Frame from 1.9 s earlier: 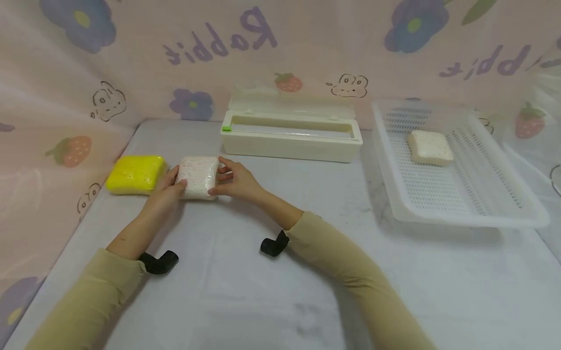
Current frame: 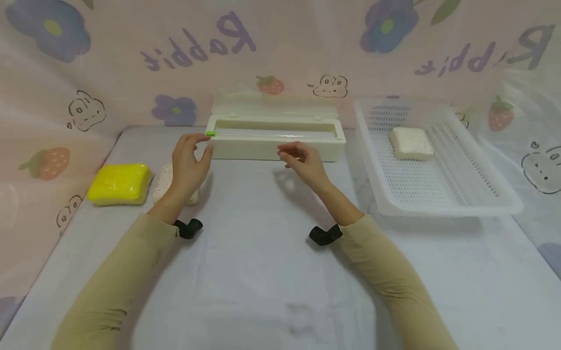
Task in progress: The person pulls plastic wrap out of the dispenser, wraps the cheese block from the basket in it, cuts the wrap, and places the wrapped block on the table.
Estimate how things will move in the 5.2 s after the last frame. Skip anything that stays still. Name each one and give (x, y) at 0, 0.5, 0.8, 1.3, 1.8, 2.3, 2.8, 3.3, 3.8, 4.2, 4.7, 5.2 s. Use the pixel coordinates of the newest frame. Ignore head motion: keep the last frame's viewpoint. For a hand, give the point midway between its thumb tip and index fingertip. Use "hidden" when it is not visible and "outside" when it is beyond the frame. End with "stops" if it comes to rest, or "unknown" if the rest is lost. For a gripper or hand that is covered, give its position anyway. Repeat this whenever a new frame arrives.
clear plastic wrap sheet: hidden hidden hidden (275, 136) (275, 135) (275, 132) (274, 130) (276, 126) (275, 121) (275, 114) (276, 108) (276, 99)
left hand: (211, 142) (226, 131) (226, 131) (223, 132) (225, 132) (225, 126) (223, 117) (221, 113) (217, 102) (210, 89) (203, 76) (190, 59)
right hand: (282, 151) (317, 136) (326, 135) (327, 136) (329, 136) (331, 130) (336, 121) (342, 114) (350, 103) (357, 91) (371, 78) (387, 61)

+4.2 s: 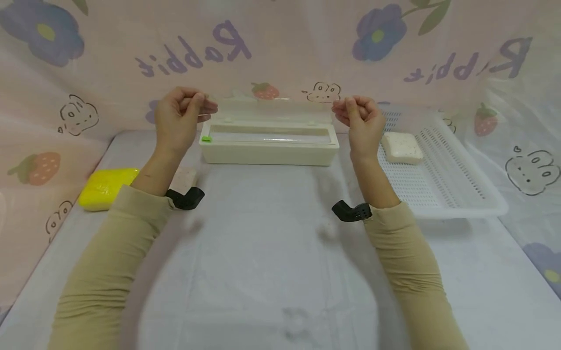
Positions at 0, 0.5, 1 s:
clear plastic wrap sheet: (271, 119) (273, 112) (273, 104)
left hand: (207, 94) (201, 81) (189, 64)
right hand: (350, 97) (363, 84) (379, 69)

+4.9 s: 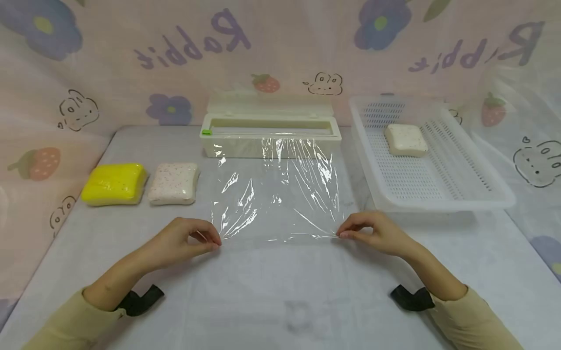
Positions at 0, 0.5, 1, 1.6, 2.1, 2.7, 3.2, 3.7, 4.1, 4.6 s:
left hand: (218, 249) (219, 258) (218, 262) (207, 233) (213, 234) stops
right hand: (345, 239) (344, 248) (345, 246) (344, 235) (364, 214) (405, 149) (410, 123) unknown

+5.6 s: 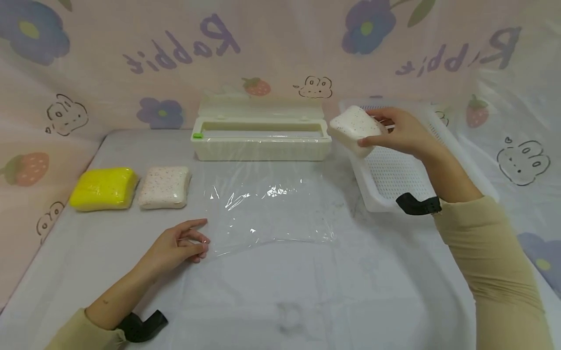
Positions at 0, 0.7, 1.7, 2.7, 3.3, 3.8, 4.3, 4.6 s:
white speckled cheese block with tan underside: (355, 131) (305, 164) (266, 197) stops
clear plastic wrap sheet: (266, 197) (266, 197) (266, 197) (266, 197) (263, 196) (263, 193) (261, 187) (261, 184)
left hand: (207, 236) (207, 234) (207, 235) (199, 231) (207, 252) (201, 246) (200, 222) (201, 210)
right hand: (366, 128) (315, 164) (272, 194) (286, 201) (320, 244) (327, 228) (323, 215) (320, 209)

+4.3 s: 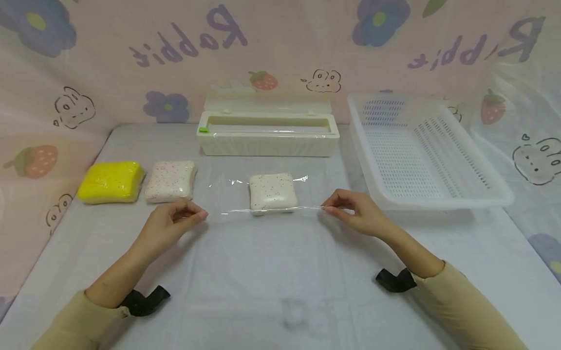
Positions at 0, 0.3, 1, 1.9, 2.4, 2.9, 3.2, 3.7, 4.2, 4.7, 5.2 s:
white speckled cheese block with tan underside: (273, 193) (273, 193) (273, 193) (273, 193) (273, 193) (273, 193) (270, 194) (270, 193) (270, 185) (270, 172) (268, 162)
clear plastic wrap sheet: (267, 184) (267, 180) (268, 179) (268, 180) (269, 179) (269, 179) (269, 178) (270, 178) (269, 172) (270, 163) (268, 156)
left hand: (205, 217) (207, 206) (205, 195) (212, 199) (223, 196) (254, 201) (258, 200) (256, 195) (254, 185) (252, 167) (250, 154)
right hand: (329, 213) (327, 206) (321, 197) (322, 198) (320, 186) (291, 202) (289, 201) (289, 198) (291, 183) (292, 163) (290, 154)

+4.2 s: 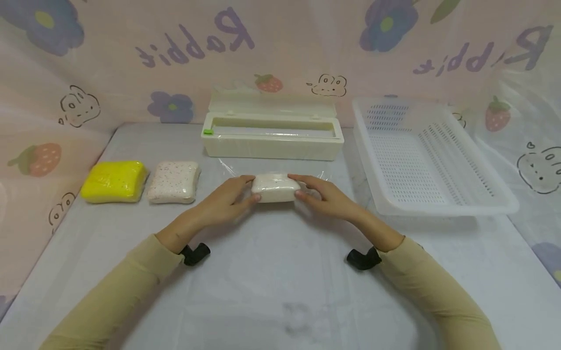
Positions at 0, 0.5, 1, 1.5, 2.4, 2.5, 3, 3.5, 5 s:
white speckled cheese block with tan underside: (274, 188) (274, 174) (273, 165) (273, 161) (274, 159) (274, 159) (272, 158) (272, 157) (265, 161)
clear plastic wrap sheet: (273, 174) (274, 165) (273, 159) (273, 157) (273, 156) (273, 156) (272, 155) (272, 154) (250, 157)
left hand: (258, 187) (256, 169) (254, 156) (256, 153) (238, 161) (235, 161) (229, 148) (226, 151) (212, 135)
right hand: (295, 186) (296, 166) (294, 157) (296, 154) (306, 158) (308, 161) (318, 152) (325, 150) (258, 124)

